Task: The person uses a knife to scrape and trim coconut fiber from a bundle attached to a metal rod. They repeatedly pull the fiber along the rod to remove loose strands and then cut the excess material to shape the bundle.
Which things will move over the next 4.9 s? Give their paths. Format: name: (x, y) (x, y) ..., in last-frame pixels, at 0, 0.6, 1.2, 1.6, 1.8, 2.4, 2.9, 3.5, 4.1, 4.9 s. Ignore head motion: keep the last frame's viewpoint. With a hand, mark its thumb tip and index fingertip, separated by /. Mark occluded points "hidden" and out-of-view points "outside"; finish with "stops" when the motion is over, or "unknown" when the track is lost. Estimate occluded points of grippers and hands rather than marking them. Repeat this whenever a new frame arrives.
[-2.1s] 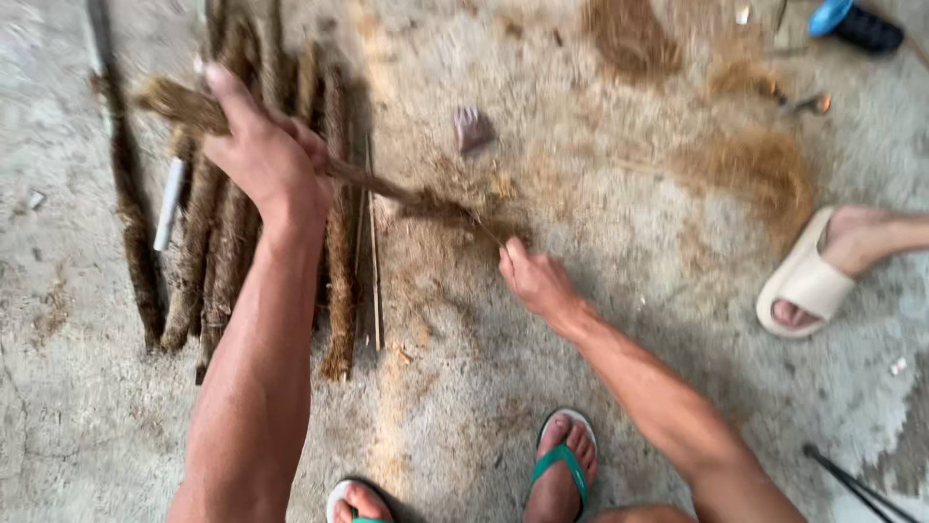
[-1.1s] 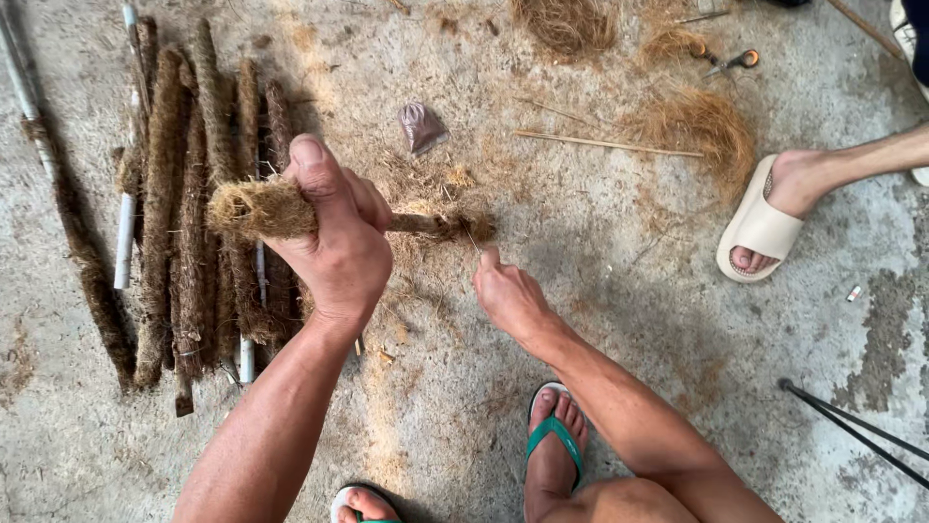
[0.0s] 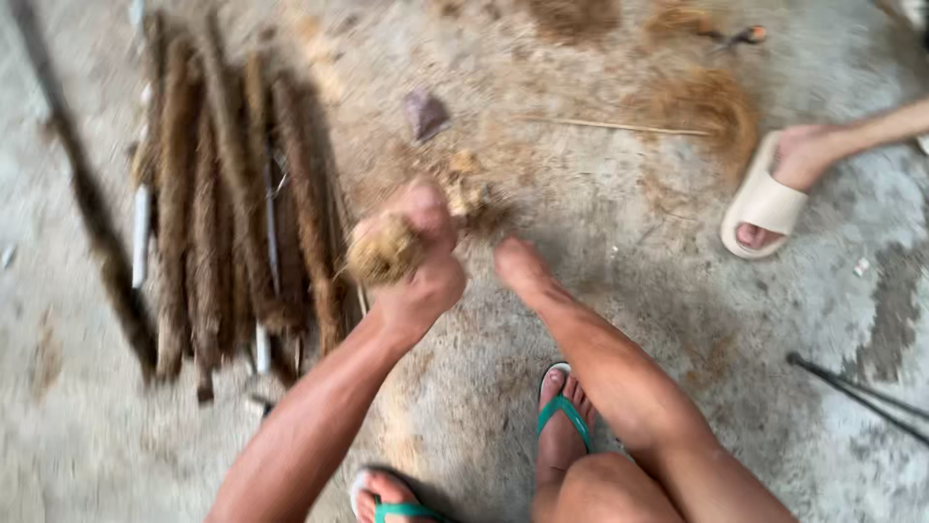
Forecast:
wooden stick: (418, 230) (376, 246) (395, 244) (397, 247) (369, 251) outside (61, 211) (286, 224) (434, 234) (367, 220)
black-handled knife: (475, 241) (474, 238) (461, 220) (471, 197) (475, 210) (479, 220) (505, 262) (515, 348) stops
matted clump of coconut fiber: (472, 208) (474, 203) (463, 200) (477, 197) (480, 217) (294, 334) stops
left hand: (427, 199)/(435, 243) (343, 214)/(368, 262) (388, 211)/(401, 265) (313, 203)/(321, 264) (332, 217)/(348, 269) outside outside outside/(32, 197) (213, 200)/(247, 231) (308, 191)/(326, 178)
right hand: (502, 264)/(505, 265) (469, 253)/(474, 256) (469, 256)/(470, 268) (473, 233)/(476, 243) (475, 238)/(482, 260) (481, 232)/(487, 234) (492, 257)/(505, 221) (342, 234)/(322, 205) (497, 259)/(487, 261) (393, 232)/(389, 254)

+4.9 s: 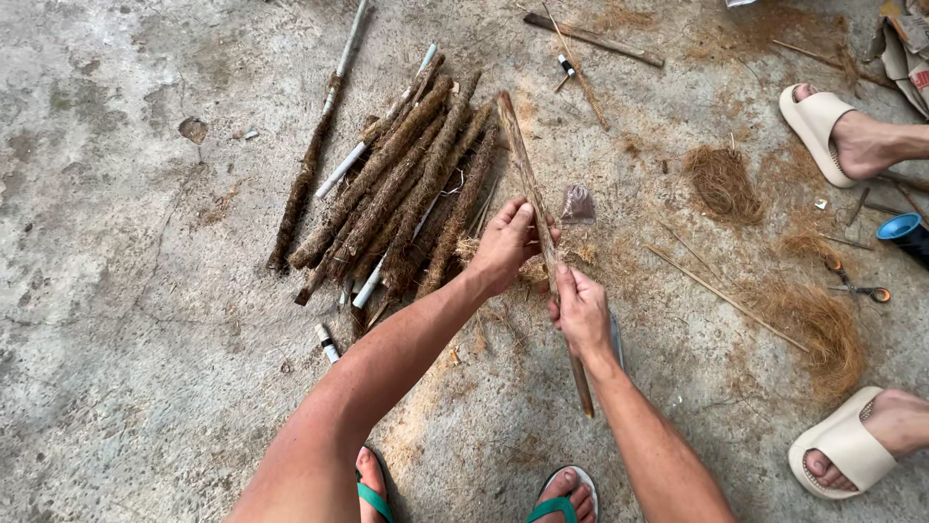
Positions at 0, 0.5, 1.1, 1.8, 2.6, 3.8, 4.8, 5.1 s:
wooden stick: (547, 250) (483, 231) (483, 231) (515, 254) (516, 261) (414, 288) (386, 274) (363, 278)
left hand: (526, 206)/(540, 207) (438, 144)/(452, 159) (444, 143)/(453, 171) (506, 255)/(487, 245) (485, 259)/(457, 255) (331, 182)/(347, 196) (312, 179)/(329, 181) (283, 187)/(293, 188)
right hand: (560, 269)/(542, 284) (555, 258)/(550, 254) (533, 242)/(522, 240) (524, 269)/(528, 257) (543, 280)/(567, 291) (486, 307)/(491, 343) (450, 333)/(440, 341) (461, 325)/(458, 339)

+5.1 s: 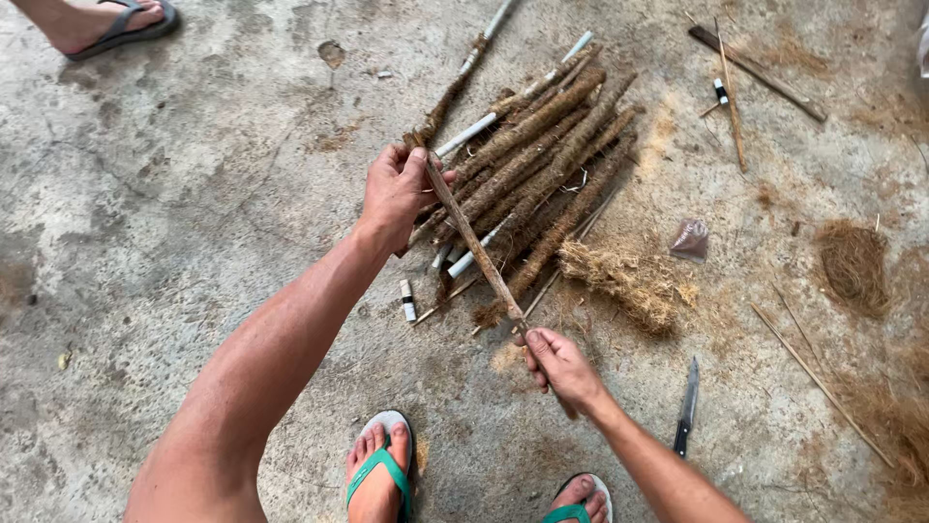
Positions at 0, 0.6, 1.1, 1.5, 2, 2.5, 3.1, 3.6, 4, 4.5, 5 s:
wooden stick: (489, 270) (450, 251) (462, 298) (389, 299) (242, 321) (261, 297) stops
short wood splinter: hidden hidden (423, 244) (419, 303) (341, 310) (276, 316) stops
short white tube with black band: (408, 301) (408, 301) (408, 301) (408, 301) (408, 301) (410, 306) (732, 304) (752, 487) (760, 490) (774, 494) (774, 494)
fiber-wrapped pole: (559, 232) (559, 232) (559, 232) (559, 232) (559, 232) (559, 232) (559, 232) (559, 232) (588, 229) (596, 236) (635, 197)
left hand: (418, 148)/(425, 151) (414, 203)/(429, 197) (393, 225)/(406, 225) (412, 257)/(429, 263) (266, 311)/(251, 299) (369, 324)/(353, 304) (401, 309)/(396, 291) (438, 284)/(439, 260) (507, 312)/(488, 303) (561, 308)/(543, 291) (646, 219)/(642, 221)
right hand: (532, 337)/(521, 348) (426, 221)/(429, 212) (455, 188)/(454, 188) (438, 156)/(430, 162) (441, 242)/(440, 238) (410, 320)/(421, 302) (723, 332)/(738, 317) (738, 500)/(754, 504) (738, 444)/(748, 452) (650, 361)/(655, 355) (639, 338)/(645, 327)

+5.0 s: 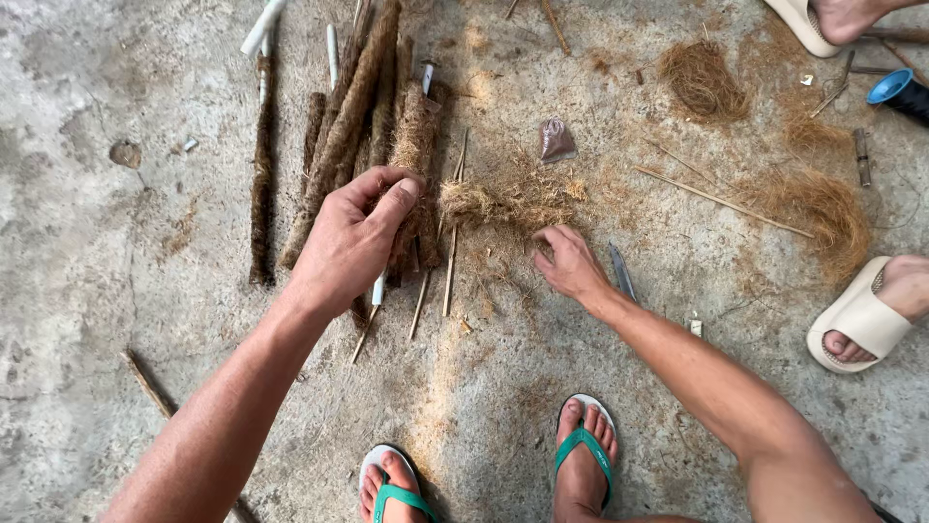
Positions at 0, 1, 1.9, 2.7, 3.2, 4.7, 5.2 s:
matted clump of coconut fiber: (511, 203) (555, 202) stops
fiber-wrapped pole: (411, 160) (428, 187) (496, 242) (678, 259) (627, 199) (565, 88) (528, 92)
left hand: (410, 188)/(420, 184) (439, 297)/(442, 274) (378, 238)/(383, 202) (377, 243)/(383, 206) (546, 273)/(557, 211) (575, 80)/outside (523, 55)/outside
right hand: (532, 257)/(534, 242) (476, 180)/(465, 195) (509, 263)/(505, 271) (681, 275)/(666, 269) (639, 165)/(624, 167) (583, 61)/(569, 34) (593, 246)/(614, 225)

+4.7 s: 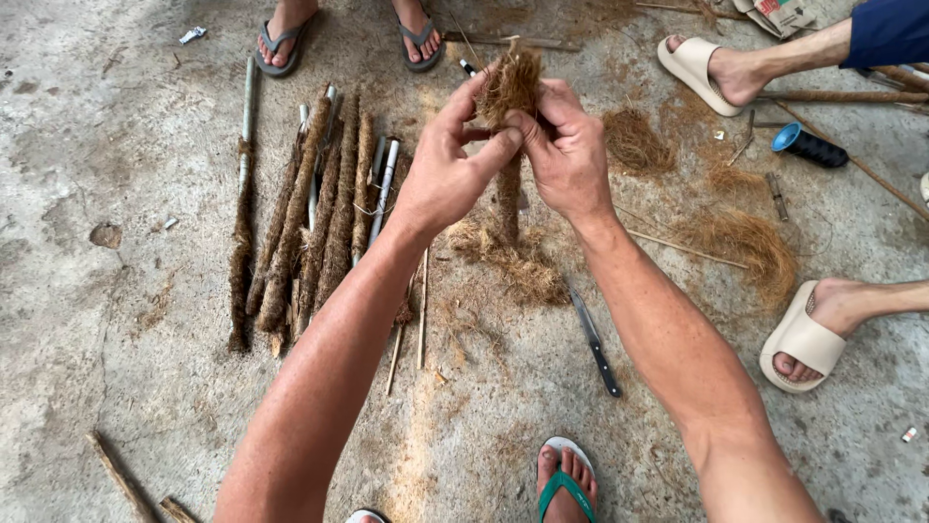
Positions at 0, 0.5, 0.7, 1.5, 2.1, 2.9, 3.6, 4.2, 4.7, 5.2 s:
black-handled knife: (594, 340) (594, 340) (591, 336) (534, 185) (512, 141) (497, 199) (497, 207) (485, 161) (485, 201) (507, 237)
fiber-wrapped pole: (509, 145) (481, 149) (477, 148) (470, 155) (480, 148) (458, 151) (453, 152) (456, 149) (436, 154) (427, 159)
left hand: (508, 137)/(487, 78) (465, 121)/(456, 78) (458, 121)/(460, 96) (444, 119)/(422, 82) (459, 115)/(469, 121) (426, 107)/(432, 131) (417, 110)/(412, 145) (431, 113)/(433, 139) (392, 114)/(403, 137) (373, 120)/(388, 125)
right hand: (510, 122)/(498, 103) (562, 281)/(579, 260) (580, 352)/(595, 327) (521, 223)/(513, 209) (503, 194)/(504, 188) (507, 231)/(505, 222) (506, 244)/(505, 245) (491, 204)/(489, 197) (498, 236)/(499, 232) (528, 266)/(525, 268)

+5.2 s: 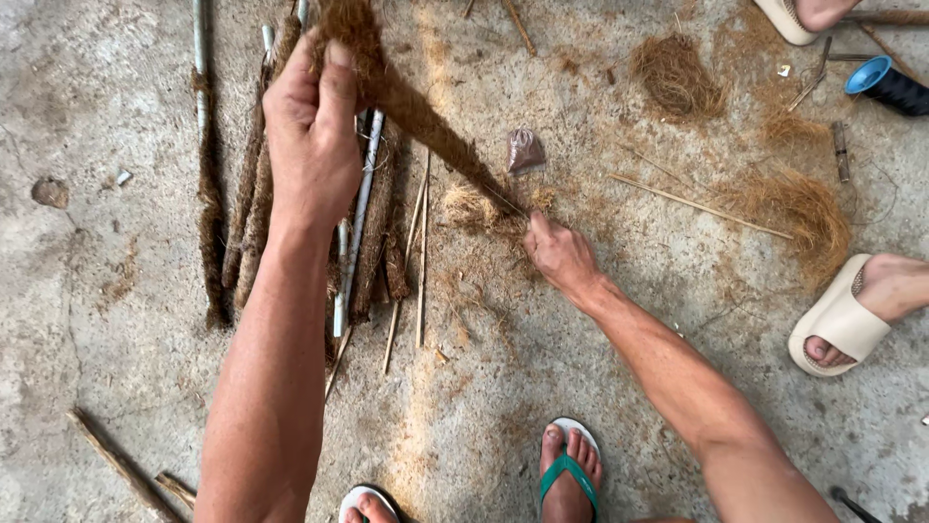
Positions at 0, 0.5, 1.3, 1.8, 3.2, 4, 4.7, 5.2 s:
black-handled knife: (520, 209) (526, 223) (528, 204) (463, 148) (485, 160) (491, 154) (479, 127) (495, 159)
fiber-wrapped pole: (418, 116) (414, 123) (414, 116) (418, 100) (425, 106) (436, 100) (433, 91) (440, 110)
left hand: (339, 60)/(364, 64) (319, 44)/(338, 20) (324, 50)/(317, 21) (357, 42)/(380, 49) (369, 57)/(394, 77) (387, 50)/(414, 50) (380, 27)/(402, 51) (390, 59)/(419, 62)
right hand: (540, 226)/(536, 228) (545, 247)/(547, 244) (533, 233)/(527, 223) (483, 186)/(477, 157) (493, 175)/(491, 173) (498, 152)/(493, 151) (497, 164)/(490, 165) (500, 163)/(493, 160)

